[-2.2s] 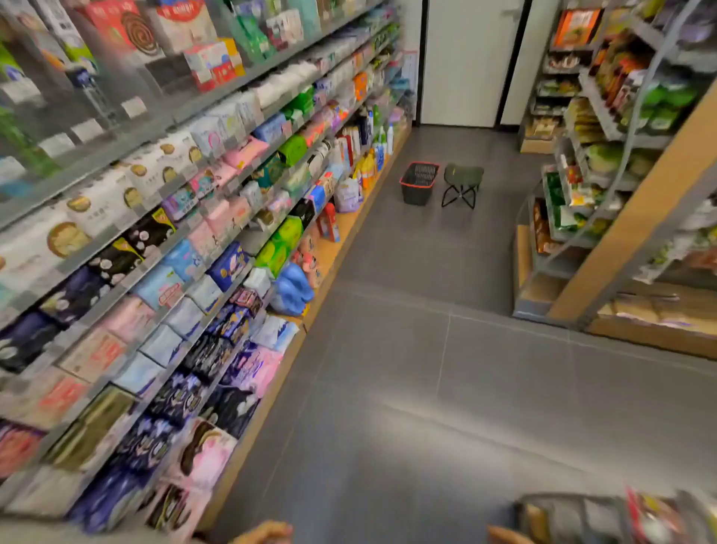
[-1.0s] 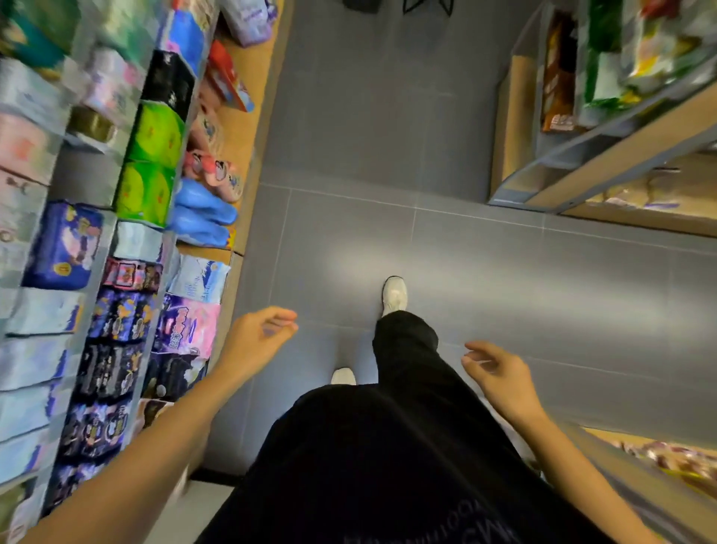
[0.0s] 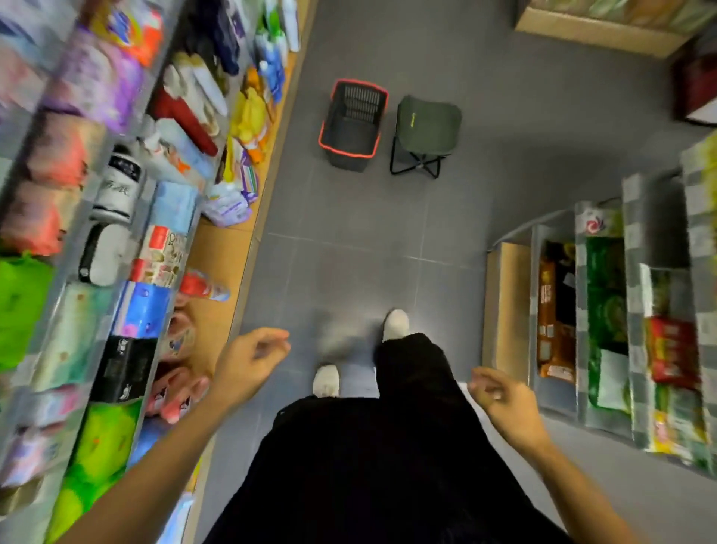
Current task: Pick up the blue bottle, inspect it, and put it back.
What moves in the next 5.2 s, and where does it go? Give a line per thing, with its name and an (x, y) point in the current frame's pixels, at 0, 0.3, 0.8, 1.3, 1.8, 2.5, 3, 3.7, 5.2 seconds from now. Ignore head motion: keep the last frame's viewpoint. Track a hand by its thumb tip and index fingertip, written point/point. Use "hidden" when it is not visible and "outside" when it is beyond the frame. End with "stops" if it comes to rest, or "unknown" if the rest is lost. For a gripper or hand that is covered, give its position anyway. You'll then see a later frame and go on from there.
small blue bottle with white cap: (270, 81) (270, 81) (270, 81) (270, 81) (270, 81) (270, 82) (289, 48) (324, 54) (351, 61)
left hand: (286, 349)/(288, 341) (332, 221)/(336, 211) (347, 82)/(348, 76) outside outside (294, 69)/(293, 71) (299, 61)/(274, 64) (335, 60)/(322, 59) (362, 61)/(347, 62)
right hand: (469, 388)/(469, 376) (484, 243)/(484, 232) (455, 34)/(451, 34) outside outside (273, 79)/(253, 70) (291, 40)/(277, 28) (323, 24)/(319, 30) (340, 34)/(335, 33)

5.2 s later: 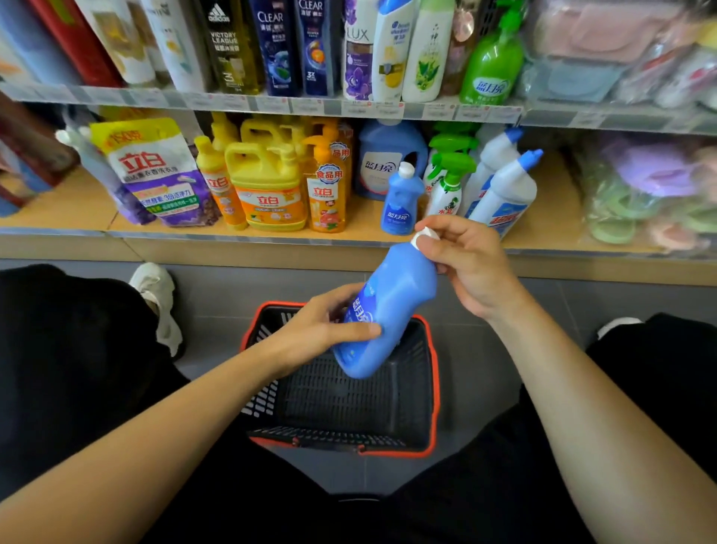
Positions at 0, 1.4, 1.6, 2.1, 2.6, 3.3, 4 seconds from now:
small blue bottle with white cap: (387, 305) (368, 277) (369, 276) (361, 274) (370, 256) (368, 278) (371, 283)
left hand: (381, 332)/(383, 295) (372, 326)/(351, 257) (370, 324)/(350, 255) (365, 299)/(357, 264) (363, 295)/(355, 246) (364, 279)/(361, 243) (350, 271)/(340, 268)
right hand: (418, 241)/(416, 230) (415, 257)/(414, 225) (416, 258)/(430, 223) (399, 268)/(406, 228) (388, 259)/(381, 259) (363, 307)/(374, 249) (360, 297)/(372, 243)

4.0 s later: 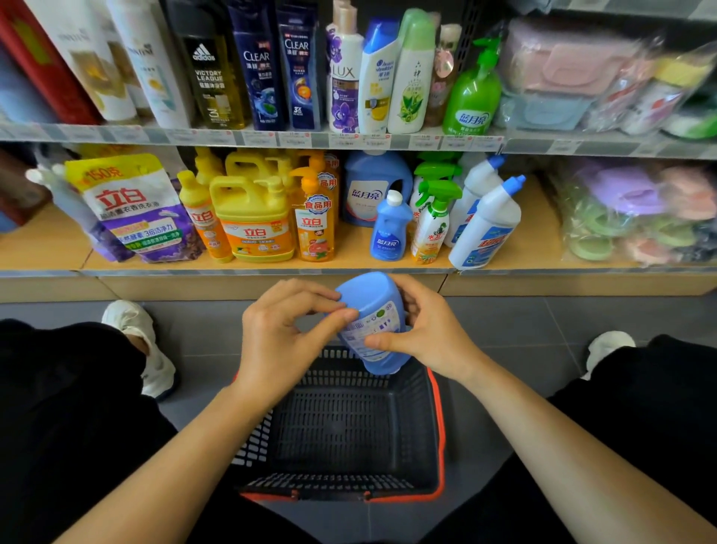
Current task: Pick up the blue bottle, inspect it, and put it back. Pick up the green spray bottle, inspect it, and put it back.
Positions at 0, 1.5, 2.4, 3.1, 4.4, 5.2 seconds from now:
small blue bottle with white cap: (373, 320) (408, 288) (337, 270) (315, 294) (359, 281) (359, 281)
small blue bottle with white cap: (390, 228) (390, 228) (390, 228) (377, 225) (390, 304) (397, 312)
left hand: (352, 309)/(341, 306) (380, 357)/(377, 328) (340, 280)/(333, 261) (325, 308)/(308, 284) (387, 337)/(372, 303) (392, 344)/(390, 310)
right hand: (362, 335)/(371, 277) (401, 277)/(431, 237) (406, 236)/(408, 217) (394, 223)/(397, 215) (403, 266)/(415, 277) (411, 268)/(413, 276)

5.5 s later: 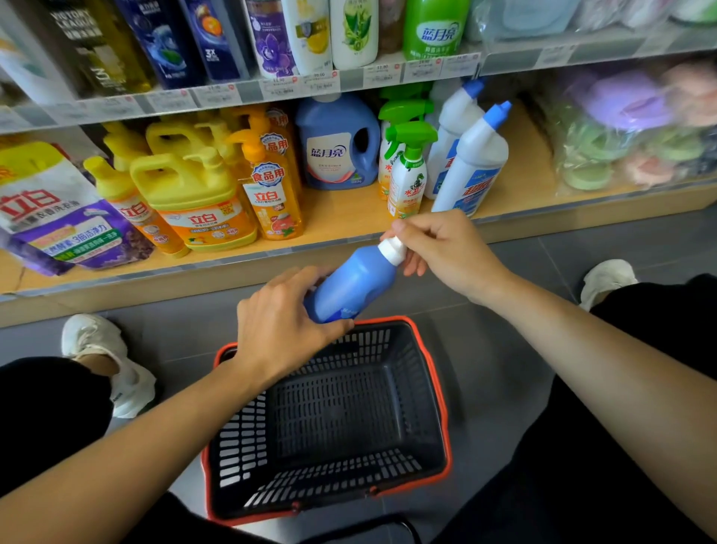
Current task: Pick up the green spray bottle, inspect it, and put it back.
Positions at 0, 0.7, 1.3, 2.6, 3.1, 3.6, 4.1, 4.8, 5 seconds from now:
small blue bottle with white cap: (353, 285) (347, 280) (347, 284) (347, 260) (344, 292) (349, 284) (357, 258) (338, 269) (341, 283)
left hand: (355, 321)/(336, 271) (351, 319)/(332, 268) (348, 302)/(340, 268) (335, 261)/(340, 239) (334, 291)/(354, 266) (326, 264)/(325, 231) (349, 313)/(350, 291) (349, 272)/(341, 247) (348, 290)/(345, 264)
right hand: (397, 221)/(385, 240) (387, 237)/(373, 226) (376, 267)/(372, 216) (357, 290)/(354, 234) (348, 299)/(340, 259) (359, 278)/(352, 242) (377, 247)/(371, 222) (426, 176)/(427, 131) (416, 179)/(424, 123)

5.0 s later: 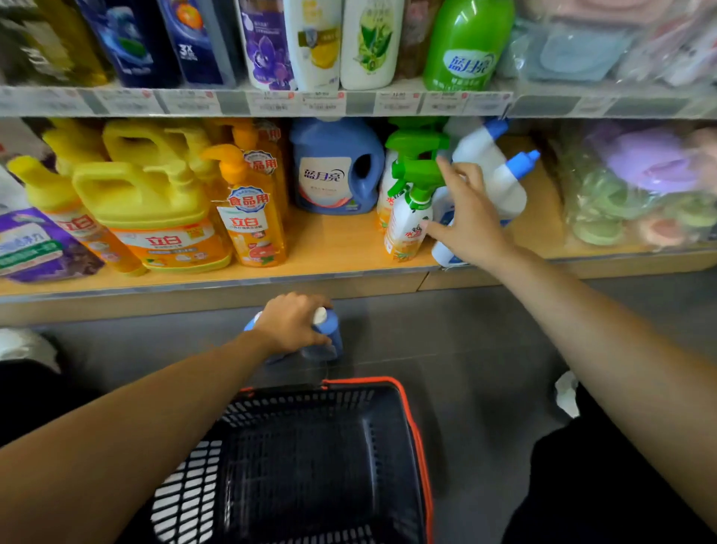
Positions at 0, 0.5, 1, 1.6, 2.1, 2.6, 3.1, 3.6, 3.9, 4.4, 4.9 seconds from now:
white and orange spray bottle with green trigger: (408, 219) (414, 229) (381, 310) (328, 406) (346, 399) (354, 398) (352, 392) (326, 355) (325, 339) (336, 373) (346, 368)
left hand: (330, 338)/(330, 305) (343, 312)/(342, 281) (389, 365)/(371, 288) (328, 430)/(355, 403) (373, 442)/(348, 385) (370, 434)/(367, 395) (366, 427)/(352, 372) (322, 373)/(331, 353) (313, 380)/(300, 313) (319, 369)/(340, 362) (323, 400)/(345, 352)
right hand: (422, 224)/(438, 162) (416, 214)/(420, 182) (421, 236)/(432, 199) (343, 279)/(299, 287) (341, 327)/(352, 357) (368, 310)/(337, 312) (348, 313)/(349, 321) (340, 355)/(335, 317) (362, 332)/(341, 298) (332, 427)/(329, 313) (324, 411)/(334, 310)

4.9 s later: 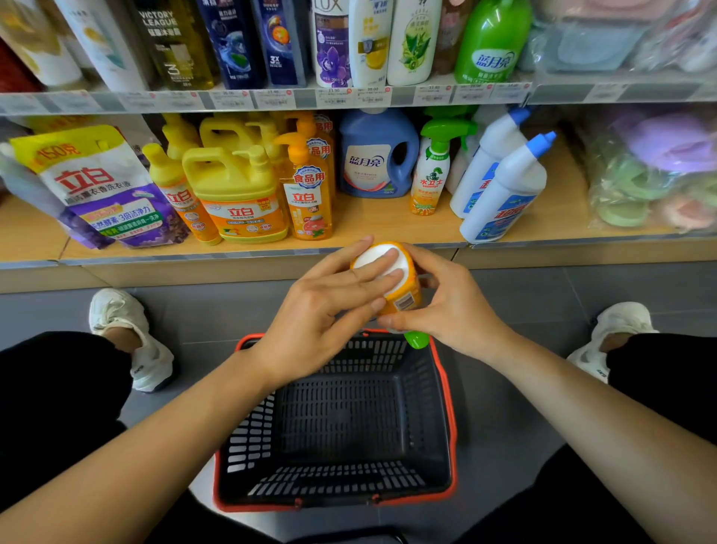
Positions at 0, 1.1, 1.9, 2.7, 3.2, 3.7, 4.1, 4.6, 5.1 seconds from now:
white and orange spray bottle with green trigger: (392, 285) (430, 254) (421, 295) (406, 312) (411, 311) (395, 326) (392, 329) (389, 341) (394, 343)
left hand: (377, 301)/(393, 268) (373, 327)/(371, 285) (352, 265)/(357, 247) (343, 251)/(337, 249) (331, 246)/(341, 242) (375, 274)/(357, 245) (370, 270)/(358, 249) (362, 264)/(369, 237) (362, 259)/(366, 241)
right hand: (376, 314)/(383, 246) (452, 227)/(452, 220) (394, 315)/(396, 263) (382, 322)/(380, 274) (378, 319)/(383, 274) (363, 333)/(377, 293) (360, 336)/(373, 297) (377, 316)/(353, 301) (378, 300)/(339, 311)

